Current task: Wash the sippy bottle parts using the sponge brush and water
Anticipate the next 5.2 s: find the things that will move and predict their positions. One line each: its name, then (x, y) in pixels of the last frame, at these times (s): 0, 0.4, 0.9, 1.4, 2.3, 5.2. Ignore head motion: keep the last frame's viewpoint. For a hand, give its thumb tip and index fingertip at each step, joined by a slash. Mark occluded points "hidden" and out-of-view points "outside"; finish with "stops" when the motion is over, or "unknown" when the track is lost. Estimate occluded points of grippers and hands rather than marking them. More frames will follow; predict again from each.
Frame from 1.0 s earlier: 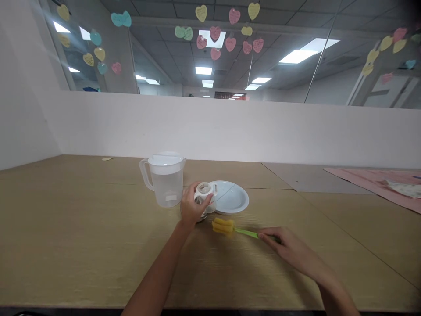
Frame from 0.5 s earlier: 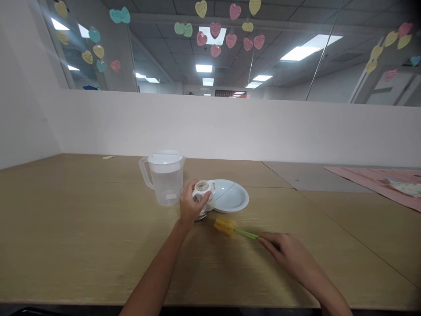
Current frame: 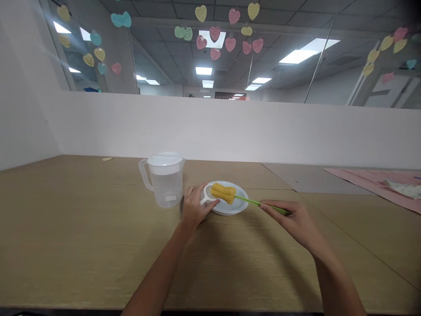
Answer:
clear sippy bottle with white handles: (205, 197) (210, 201) (210, 199) (210, 197) (210, 198) (196, 190)
yellow sponge brush with green handle: (242, 198) (243, 206) (238, 208) (239, 210) (238, 211) (220, 281)
left hand: (218, 201)/(207, 186) (222, 207)/(219, 193) (216, 205)/(222, 195) (217, 207)/(224, 198) (221, 207)/(223, 195) (204, 191)/(199, 179)
right hand: (264, 207)/(259, 207) (256, 208)/(249, 208) (250, 212)/(241, 211) (250, 216)/(243, 214) (248, 218)/(241, 218) (254, 292)/(245, 285)

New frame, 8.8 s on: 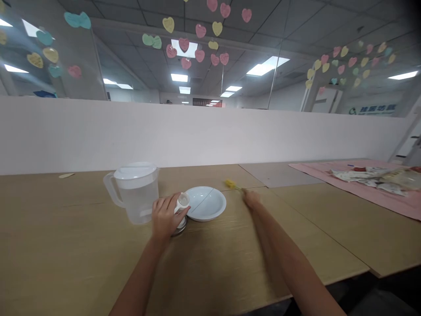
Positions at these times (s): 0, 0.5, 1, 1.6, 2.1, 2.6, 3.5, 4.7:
clear sippy bottle with white handles: (180, 205) (183, 208) (197, 223) (210, 232) stops
yellow sponge brush with green handle: (237, 188) (252, 198) (273, 212) (221, 219) stops
thin wire straw brush: (203, 200) (203, 200) (203, 200) (203, 200) (196, 207) (206, 174) (181, 183) (184, 195)
clear straw with round top and weighted end: hidden hidden hidden (170, 221) hidden hidden (190, 212) (191, 206)
left hand: (188, 207)/(182, 195) (194, 212)/(186, 198) (208, 227)/(197, 206) (221, 239)/(213, 213) (180, 207)/(182, 209) (178, 207)/(178, 216) (195, 210)/(198, 207) (193, 207)/(197, 207)

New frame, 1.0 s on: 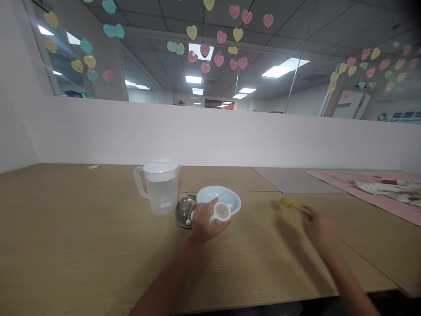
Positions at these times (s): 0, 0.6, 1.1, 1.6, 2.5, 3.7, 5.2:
clear sippy bottle with white handles: (218, 214) (228, 223) stops
yellow sponge brush with green handle: (296, 207) (248, 209) stops
thin wire straw brush: (222, 194) (222, 194) (215, 201) (229, 170) (232, 170) (221, 184) (228, 186)
clear straw with round top and weighted end: hidden (190, 212) hidden hidden (209, 206) (210, 200) (211, 201)
left hand: (227, 219)/(217, 200) (237, 232)/(230, 209) (197, 201)/(198, 203) (195, 201)/(194, 209) (213, 204)/(215, 202) stops
right hand: (304, 216)/(300, 211) (244, 206)/(245, 208) (220, 202)/(217, 202) (228, 180)/(223, 178) (222, 182)/(221, 172) (217, 192)/(211, 195) (221, 191)/(214, 193)

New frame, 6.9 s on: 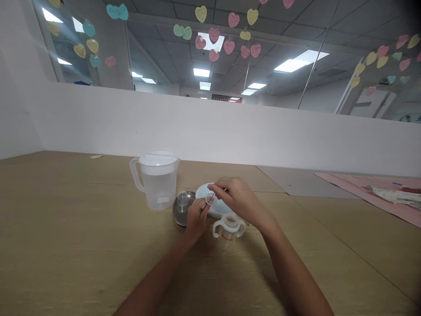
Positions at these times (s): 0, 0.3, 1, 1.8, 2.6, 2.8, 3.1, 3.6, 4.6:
left hand: (210, 201)/(214, 204) (208, 200)/(212, 204) (209, 200)/(212, 203) (211, 203)/(214, 210) (212, 204)/(215, 207) (213, 202)/(216, 207) (216, 203)/(220, 205) (204, 195)/(207, 194) (214, 200)/(217, 203)
right hand: (209, 185)/(216, 202) (211, 188)/(216, 204) (209, 187)/(215, 200) (212, 189)/(218, 200) (213, 187)/(223, 196) (216, 183)/(226, 194) (243, 166)/(252, 191) unknown

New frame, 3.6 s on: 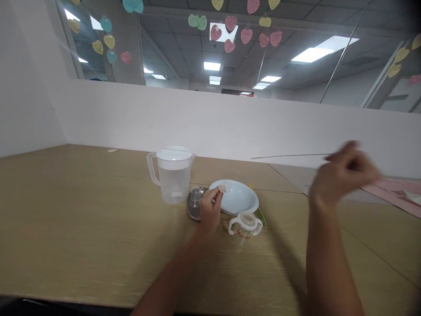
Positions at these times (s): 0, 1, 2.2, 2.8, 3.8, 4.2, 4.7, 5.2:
clear straw with round top and weighted end: (220, 190) (233, 193) hidden hidden (259, 189) (259, 191) (251, 201) (251, 220)
white bottle collar with teat: hidden hidden (213, 208) (213, 208) (213, 208) (213, 208) (212, 206) (215, 188)
left hand: (221, 191)/(224, 190) (232, 196)/(234, 199) (257, 231)/(253, 210) (256, 229)/(253, 213) (237, 214)/(236, 203) (206, 205)/(207, 195) (205, 204)/(207, 195) (210, 193)/(208, 189)

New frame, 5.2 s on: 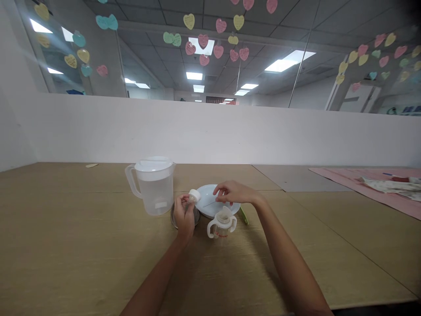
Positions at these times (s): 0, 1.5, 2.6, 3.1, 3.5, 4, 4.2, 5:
white bottle collar with teat: (194, 196) (207, 194) (207, 195) (206, 198) (205, 201) (211, 189) (211, 190) (228, 182)
left hand: (192, 201)/(189, 197) (203, 197)/(204, 196) (205, 198)/(204, 196) (206, 200)/(205, 197) (207, 202)/(205, 200) (204, 197)/(204, 198) (203, 197)/(204, 198) (223, 216)/(225, 208)
right hand: (217, 201)/(214, 198) (206, 204)/(204, 191) (207, 205)/(205, 192) (208, 209)/(205, 195) (207, 211)/(204, 198) (207, 201)/(208, 186) (207, 202)/(207, 188) (226, 191)/(217, 178)

